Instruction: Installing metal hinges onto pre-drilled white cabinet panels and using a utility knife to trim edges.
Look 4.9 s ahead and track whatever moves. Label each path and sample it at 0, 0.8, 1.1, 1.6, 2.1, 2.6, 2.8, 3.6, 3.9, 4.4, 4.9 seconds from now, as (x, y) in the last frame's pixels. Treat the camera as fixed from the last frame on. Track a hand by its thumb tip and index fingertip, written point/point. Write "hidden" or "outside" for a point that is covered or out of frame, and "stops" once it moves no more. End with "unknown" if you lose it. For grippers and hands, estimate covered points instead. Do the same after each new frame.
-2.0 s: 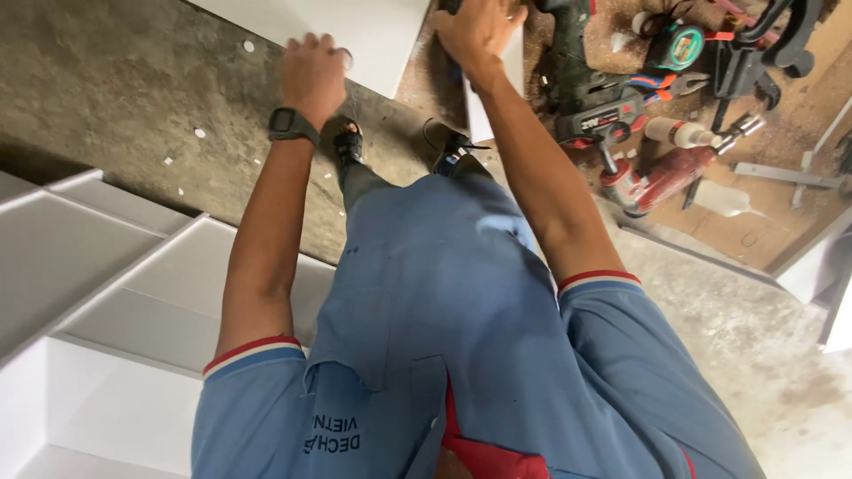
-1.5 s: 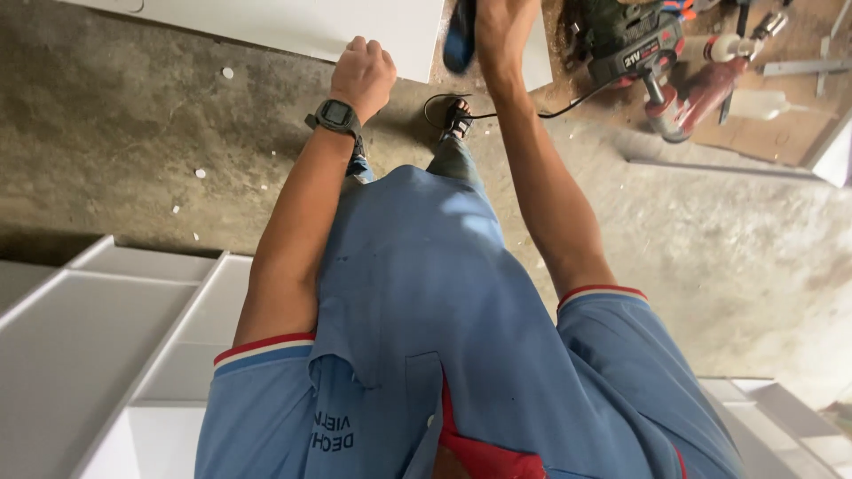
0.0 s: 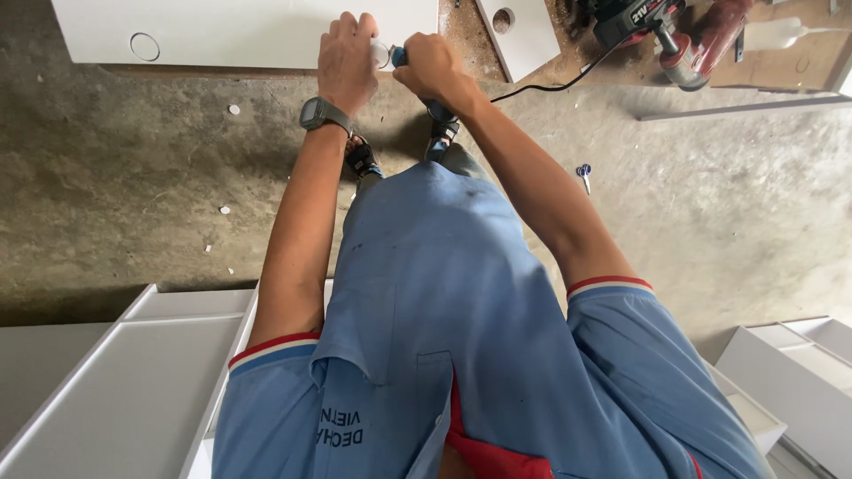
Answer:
blue utility knife: (415, 77) (418, 64) (415, 59) (416, 56) (425, 63) (424, 66) (426, 66) (356, 64) (330, 37) (325, 36) (370, 22)
white cut-out disc: (378, 55) (355, 83) hidden hidden hidden hidden hidden hidden hidden hidden hidden
white cut-out disc: (144, 47) (144, 47) (144, 47) (144, 47) (144, 47) (144, 47) (144, 47) (144, 47) (285, 38) (273, 47) (263, 42)
left hand: (367, 52)/(372, 31) (347, 62)/(344, 78) (361, 49)/(360, 47) (359, 44)/(359, 44) (363, 40)/(367, 38) (363, 48)/(369, 39) (359, 39)/(355, 49) (267, 43)/(252, 16) (294, 48)/(273, 27) (288, 50)/(268, 26) (280, 41)/(269, 45)
right hand: (399, 72)/(409, 65) (399, 53)/(406, 38) (394, 46)/(403, 31) (397, 46)/(404, 31) (403, 47)/(411, 31) (403, 51)/(408, 34) (403, 49)/(407, 35) (337, 62)/(328, 36) (337, 44)/(337, 41) (318, 38)/(317, 29) (373, 28)/(358, 1)

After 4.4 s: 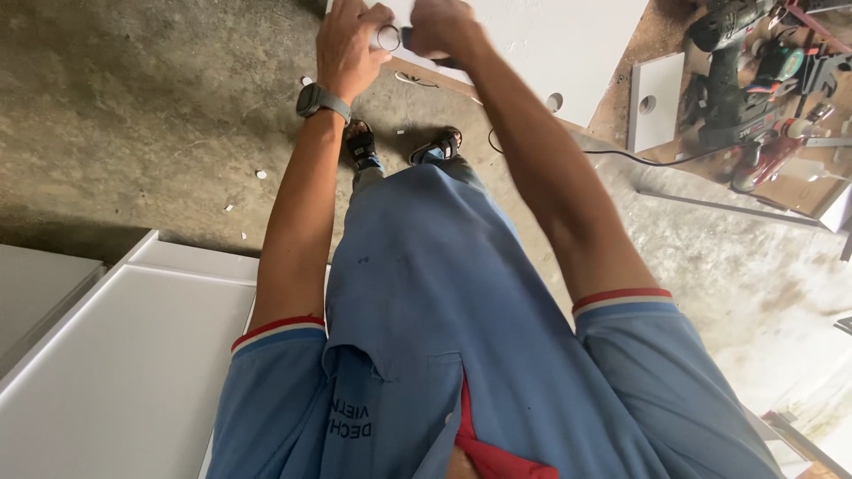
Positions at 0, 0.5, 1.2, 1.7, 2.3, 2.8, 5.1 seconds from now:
blue utility knife: (419, 41) (466, 41) (494, 41) (494, 39) (493, 46) (502, 44) (691, 45)
left hand: (391, 45)/(386, 19) (381, 33)/(370, 33) (381, 28)/(387, 31) (379, 25)/(384, 30) (384, 26)/(384, 26) (401, 61)/(401, 33) outside
right hand: (415, 42)/(416, 33) (468, 48)/(462, 20) (491, 49)/(497, 21) (491, 60)/(499, 25) (492, 59)/(499, 25) (503, 61)/(518, 24) unknown

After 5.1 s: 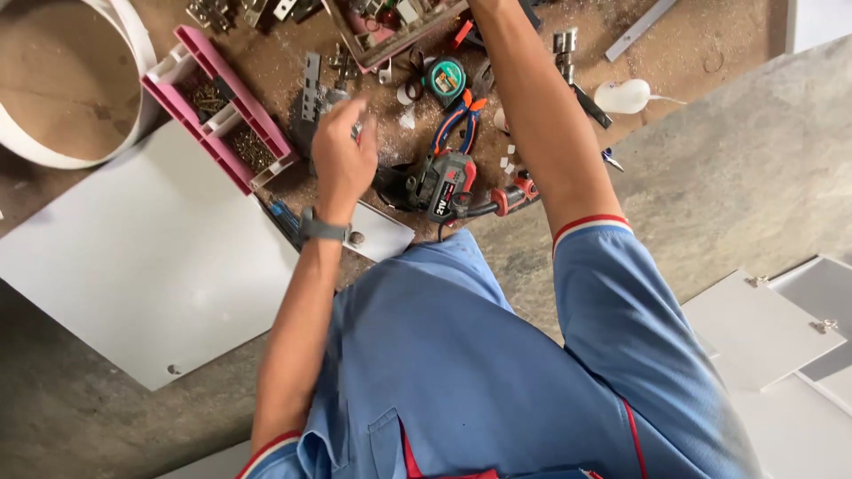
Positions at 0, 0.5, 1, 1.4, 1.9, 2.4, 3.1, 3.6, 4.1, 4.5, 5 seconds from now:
orange and blue pliers: (462, 117) (474, 126) (466, 138) (466, 137) (423, 127) (332, 295) (302, 394) (310, 423) (331, 387) (338, 373) (323, 383)
small black ring: hidden hidden hidden hidden (353, 146) (286, 290) (279, 429) (254, 440) (292, 403) (298, 402) (283, 403)
left hand: (370, 119)/(367, 98) outside (356, 5)/outside (374, 10)/outside (349, 133)/(366, 135) (289, 293)/(300, 286) (280, 436)/(283, 420) (261, 443)/(249, 435) (291, 408)/(287, 397) (294, 409)/(289, 400) (276, 411)/(275, 394)

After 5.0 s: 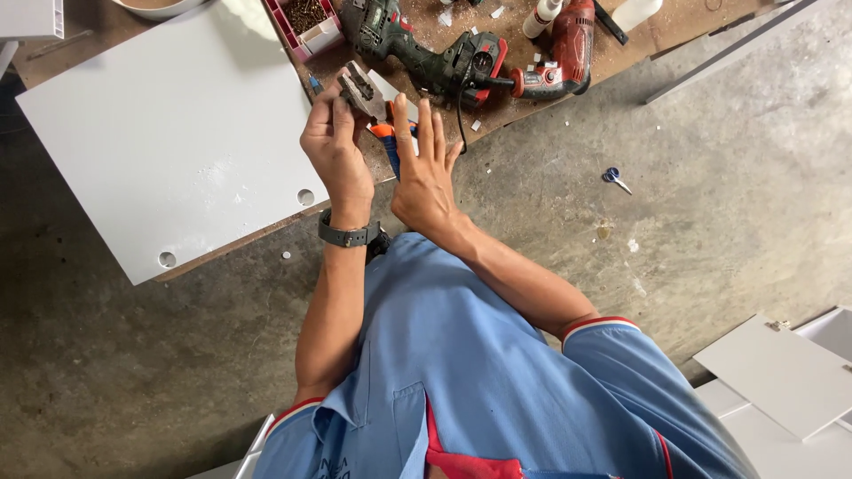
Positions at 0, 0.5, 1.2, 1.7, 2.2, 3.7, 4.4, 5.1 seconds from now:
orange and blue pliers: (382, 129) (379, 131) (383, 129) (379, 136) (376, 134) (410, 129) (396, 120) (393, 136)
small black ring: (349, 94) (339, 102) (349, 107) (351, 109) (344, 104) (340, 104) (350, 105) (361, 117)
left hand: (340, 100)/(344, 78) (332, 107)/(335, 88) (339, 107)/(337, 98) (344, 105)/(340, 99) (335, 108)/(337, 92) (322, 96)/(332, 88) (340, 97)/(342, 116) (349, 106)/(351, 115)
right hand: (411, 182)/(406, 101) (410, 164)/(396, 100) (415, 178)/(386, 101) (397, 195)/(385, 111) (406, 180)/(391, 101) (405, 157)/(398, 145) (427, 150)/(412, 87) (427, 172)/(403, 106)

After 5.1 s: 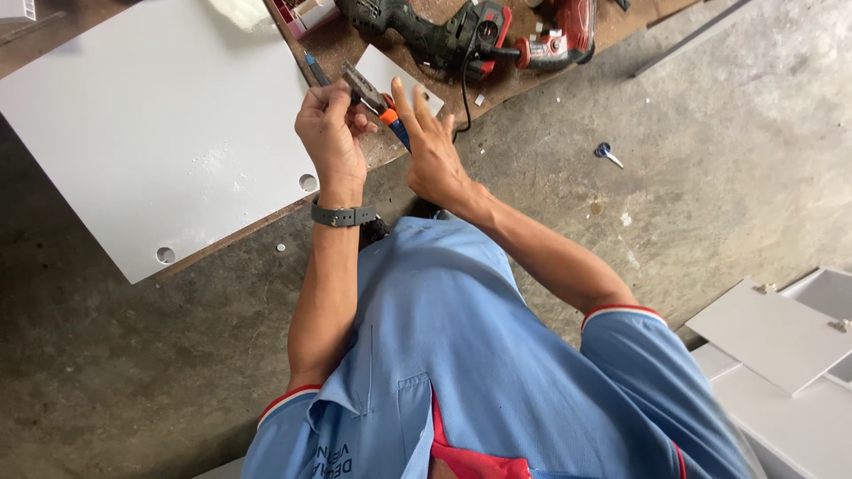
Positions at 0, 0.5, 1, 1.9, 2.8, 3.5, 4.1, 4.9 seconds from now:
orange and blue pliers: (387, 116) (389, 119) (388, 120) (431, 116) (453, 144) (459, 149) (465, 146) (381, 147)
small black ring: (353, 97) (352, 102) (344, 104) (280, 157) (331, 147) (335, 137) (333, 132) (352, 124)
left hand: (339, 85)/(342, 95) (341, 90)/(343, 96) (338, 92)/(338, 103) (274, 152)/(272, 147) (334, 146)/(328, 138) (335, 144)/(332, 134) (336, 139)/(332, 125) (344, 147)/(345, 118)
right hand: (424, 153)/(397, 83) (419, 162)/(398, 85) (419, 156)/(402, 98) (451, 152)/(404, 125) (456, 160)/(437, 142) (459, 163)/(440, 149) (465, 161)/(447, 147) (385, 188)/(386, 144)

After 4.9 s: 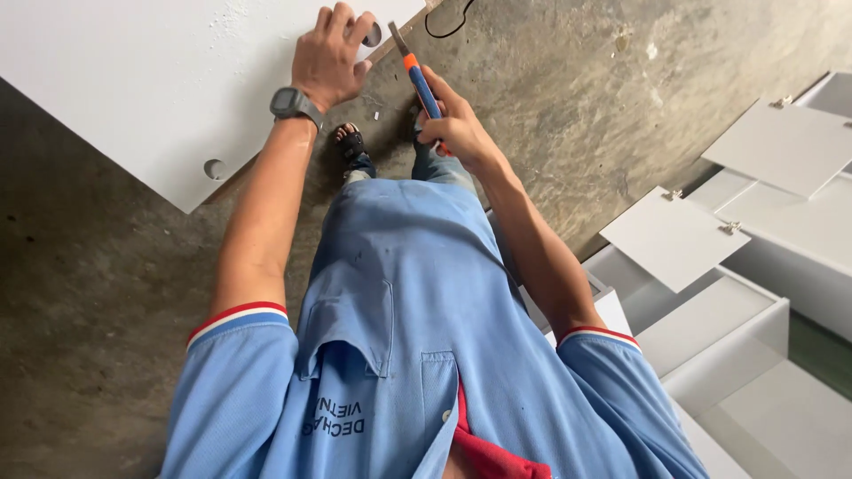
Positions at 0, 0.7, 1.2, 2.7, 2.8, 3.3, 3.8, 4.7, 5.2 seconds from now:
orange and blue pliers: (418, 77) (403, 57) (410, 48) (398, 68) (426, 56) (503, 114) (600, 76) outside outside
large white panel with two holes: (186, 67) (186, 67) (186, 67) (186, 67) (186, 67) (153, 67) (256, 84) (281, 27) (290, 3)
left hand: (361, 64)/(360, 24) (370, 53)/(340, 2) (372, 57)/outside (369, 65)/(348, 7) (368, 65)/(357, 17) (338, 113)/(334, 98) (347, 154)/(345, 148) (349, 155)/(354, 145) (361, 139)/(355, 138)
right hand: (427, 136)/(422, 69) (407, 116)/(408, 47) (411, 112)/(407, 49) (409, 110)/(403, 55) (426, 105)/(429, 45) (498, 142)/(497, 109) (598, 113)/(576, 78) outside outside

